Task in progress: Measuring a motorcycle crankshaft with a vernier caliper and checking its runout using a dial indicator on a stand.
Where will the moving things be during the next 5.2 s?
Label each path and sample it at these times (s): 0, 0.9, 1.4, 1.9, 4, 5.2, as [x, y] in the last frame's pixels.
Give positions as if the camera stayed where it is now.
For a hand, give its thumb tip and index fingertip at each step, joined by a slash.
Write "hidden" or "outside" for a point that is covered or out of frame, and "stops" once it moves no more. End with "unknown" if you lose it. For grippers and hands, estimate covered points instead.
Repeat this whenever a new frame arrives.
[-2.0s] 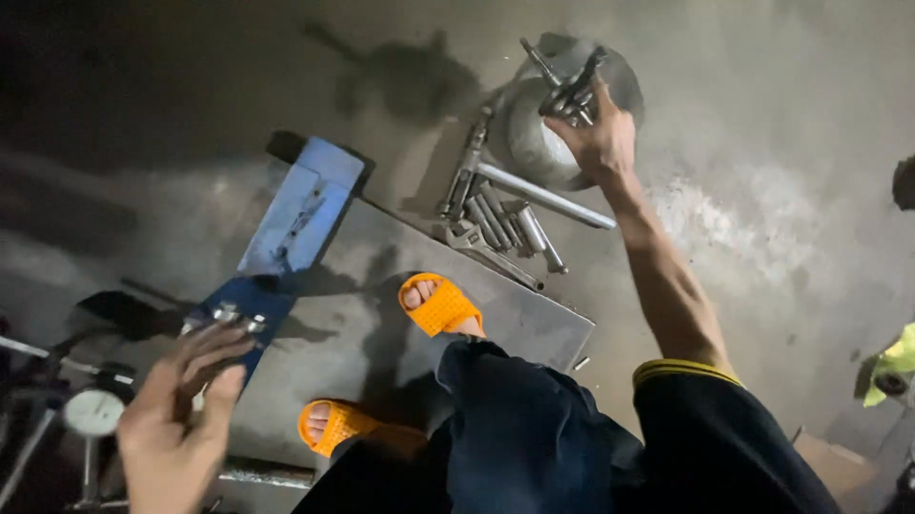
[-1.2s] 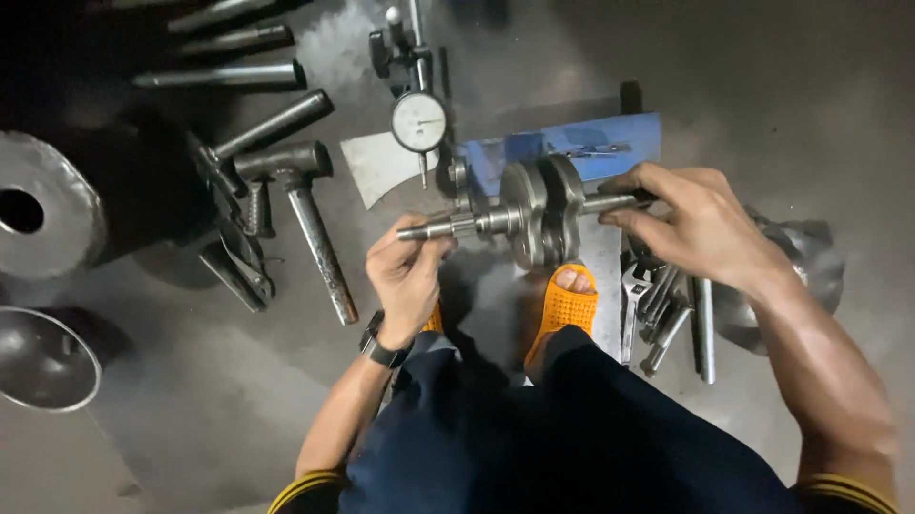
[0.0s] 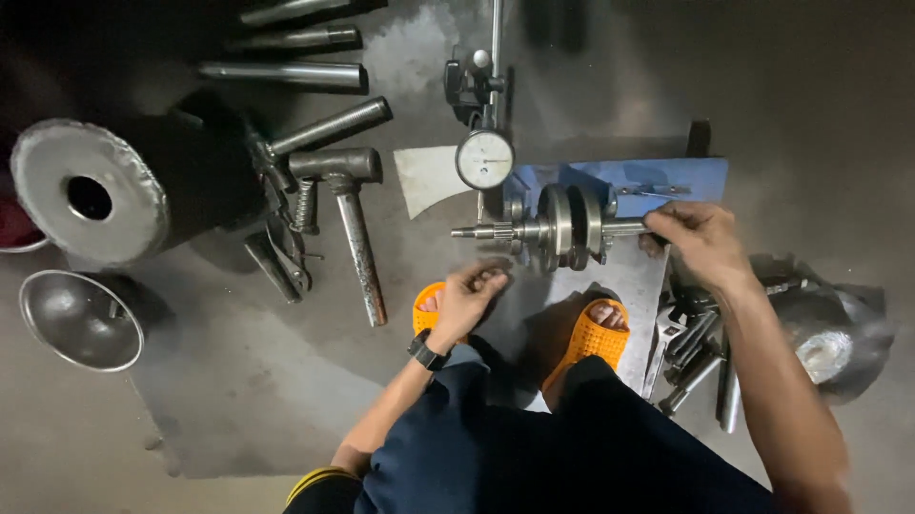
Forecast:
steel motorcycle crankshaft with connecting rod: [569, 227] [566, 230] [566, 228] [568, 229] hidden [587, 260]
left hand: [505, 273]/[503, 264] [502, 275]/[508, 265] [501, 273]/[509, 265] [497, 261]/[501, 250] [711, 264]/[696, 223] [510, 270]/[508, 277]
right hand: [641, 217]/[641, 234] [670, 213]/[653, 194] [654, 219]/[650, 220] [659, 225]/[646, 198] unknown

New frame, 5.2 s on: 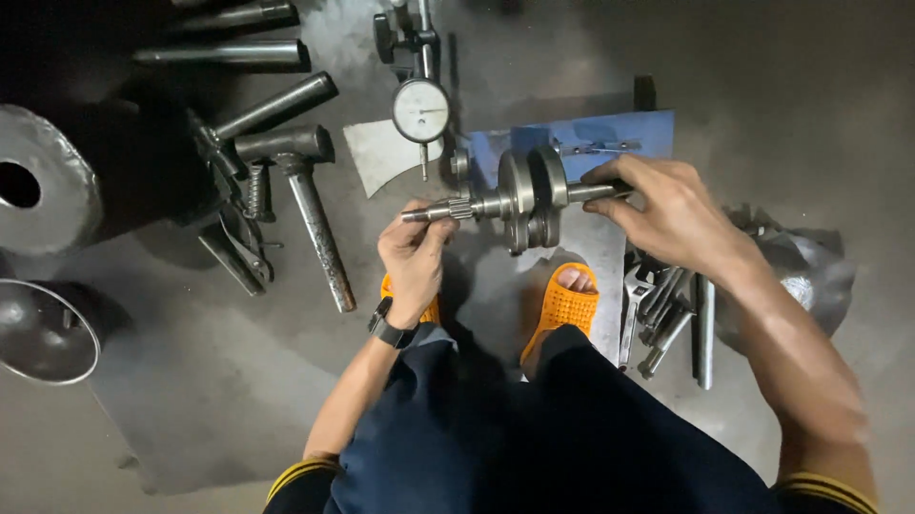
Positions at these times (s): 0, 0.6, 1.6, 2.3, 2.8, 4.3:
steel motorcycle crankshaft with connecting rod: [532, 198] [518, 176] [519, 182] [521, 182] [520, 185] [629, 259]
left hand: [455, 214]/[456, 223] [449, 193]/[450, 197] [469, 230]/[469, 222] [466, 236]/[472, 229] [465, 237]/[471, 231] [531, 193]/[567, 183]
right hand: [597, 205]/[593, 186] [575, 183]/[577, 168] [588, 181]/[596, 165] [599, 187]/[597, 166] [598, 183]/[599, 171] [709, 220]/[588, 215]

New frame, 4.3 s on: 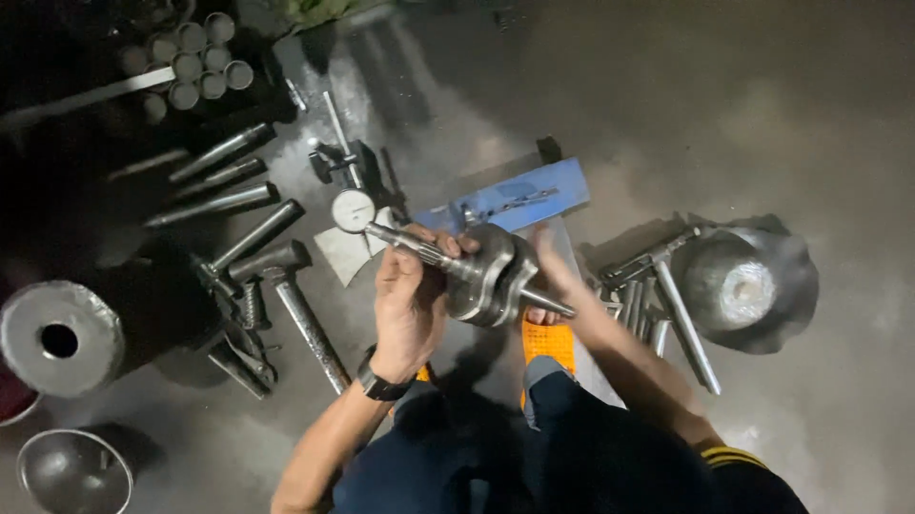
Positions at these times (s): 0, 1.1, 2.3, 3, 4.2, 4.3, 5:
steel motorcycle crankshaft with connecting rod: [490, 276] hidden [423, 257] [417, 241] [429, 243] stops
left hand: [400, 246]/[433, 234] [483, 226]/[481, 204] [391, 288]/[386, 289] [395, 271]/[386, 269] [423, 299]/[423, 296] stops

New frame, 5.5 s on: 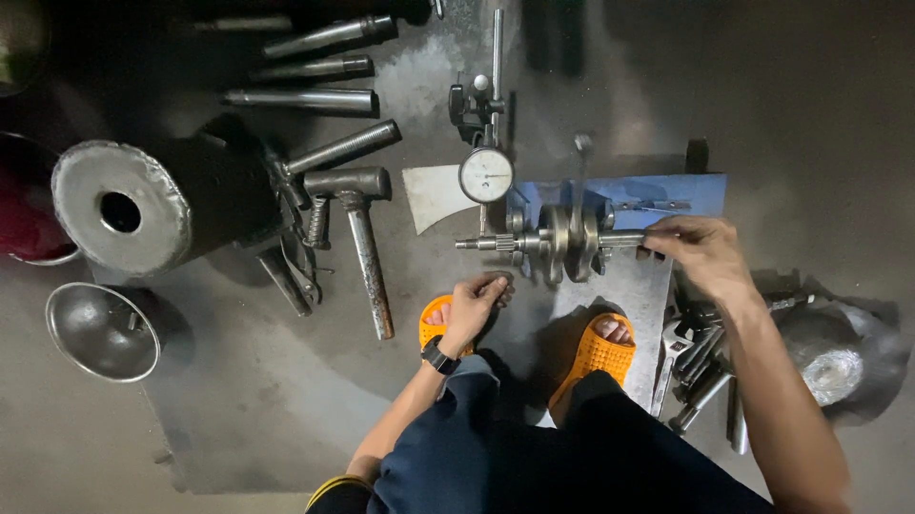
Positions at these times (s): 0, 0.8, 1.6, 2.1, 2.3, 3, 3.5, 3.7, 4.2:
left hand: [508, 278]/[510, 276] [503, 280]/[511, 277] [514, 277]/[511, 275] [517, 280]/[513, 279] [516, 282]/[511, 280] [515, 278]/[511, 271] [513, 276]/[493, 244] [512, 276]/[492, 242] [504, 285]/[487, 250]
right hand: [644, 240]/[649, 239] [648, 251]/[651, 228] [602, 245]/[605, 207] [648, 204]/[652, 221] [640, 199]/[650, 219] [615, 241]/[621, 188] [601, 217]/[587, 182] [594, 222]/[581, 181] [592, 234]/[577, 179]

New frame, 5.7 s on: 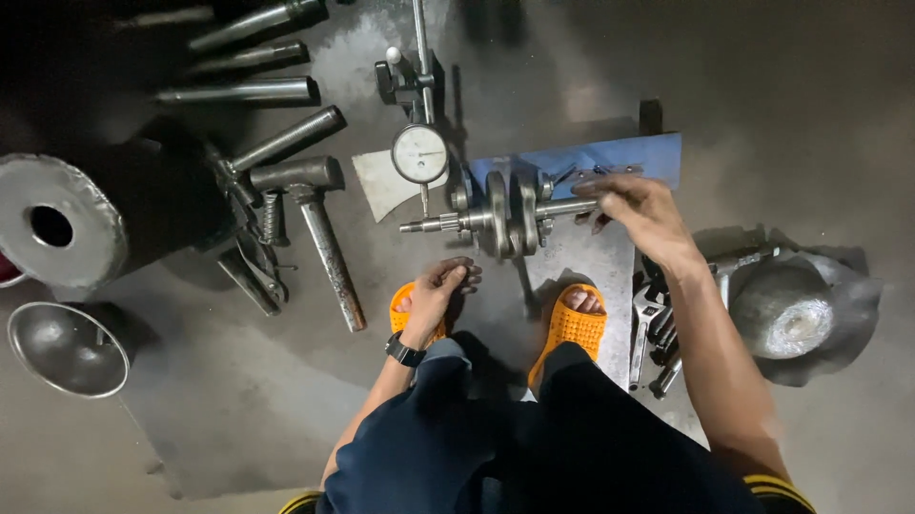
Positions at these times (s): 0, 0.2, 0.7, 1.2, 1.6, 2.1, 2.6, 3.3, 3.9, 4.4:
small black hex key: [562, 177] [562, 177] [562, 177] [562, 177] [561, 179] hidden hidden hidden [605, 175] [605, 175]
left hand: [469, 265]/[470, 258] [469, 265]/[467, 260] [466, 264]/[466, 259] [469, 260]/[468, 255] [470, 261]/[470, 259] [378, 177]/[379, 166] [400, 129]/[384, 58] [431, 102]/[385, 46] [415, 118]/[387, 49] [409, 123]/[389, 51]
right hand: [591, 200]/[579, 188] [597, 186]/[586, 207] [584, 213]/[585, 178] [589, 176]/[590, 164] [575, 197]/[579, 184] [579, 186]/[561, 183] [602, 208]/[603, 215] [595, 162]/[616, 150] [598, 207]/[599, 205] [606, 204]/[594, 204]

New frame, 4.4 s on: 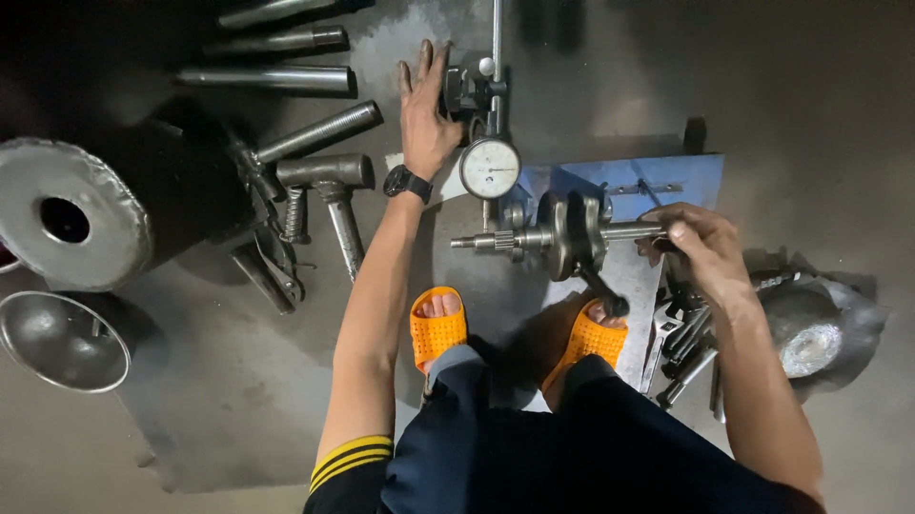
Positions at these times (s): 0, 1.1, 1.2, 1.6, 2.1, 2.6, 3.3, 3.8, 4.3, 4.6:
steel motorcycle crankshaft with connecting rod: [570, 236] [572, 236] [571, 234] [577, 238] [574, 233] [578, 234] [571, 234] [629, 327] [675, 324] [729, 376]
left hand: [452, 123]/[443, 46] [442, 129]/[438, 53] [446, 150]/[435, 90] [479, 301]/[481, 284] [488, 303]/[492, 285] [488, 302]/[491, 285] [484, 288]/[485, 273] [510, 309]/[534, 290] [568, 285]/[604, 271] [638, 296]/[669, 290]
right hand: [668, 229]/[650, 226] [661, 245]/[658, 204] [674, 232]/[665, 199] [681, 211]/[661, 222] [657, 239]/[659, 220] [676, 222]/[656, 215] [657, 238]/[656, 231] [674, 317]/[682, 298] [640, 380]/[660, 404] [752, 306]/[686, 274]

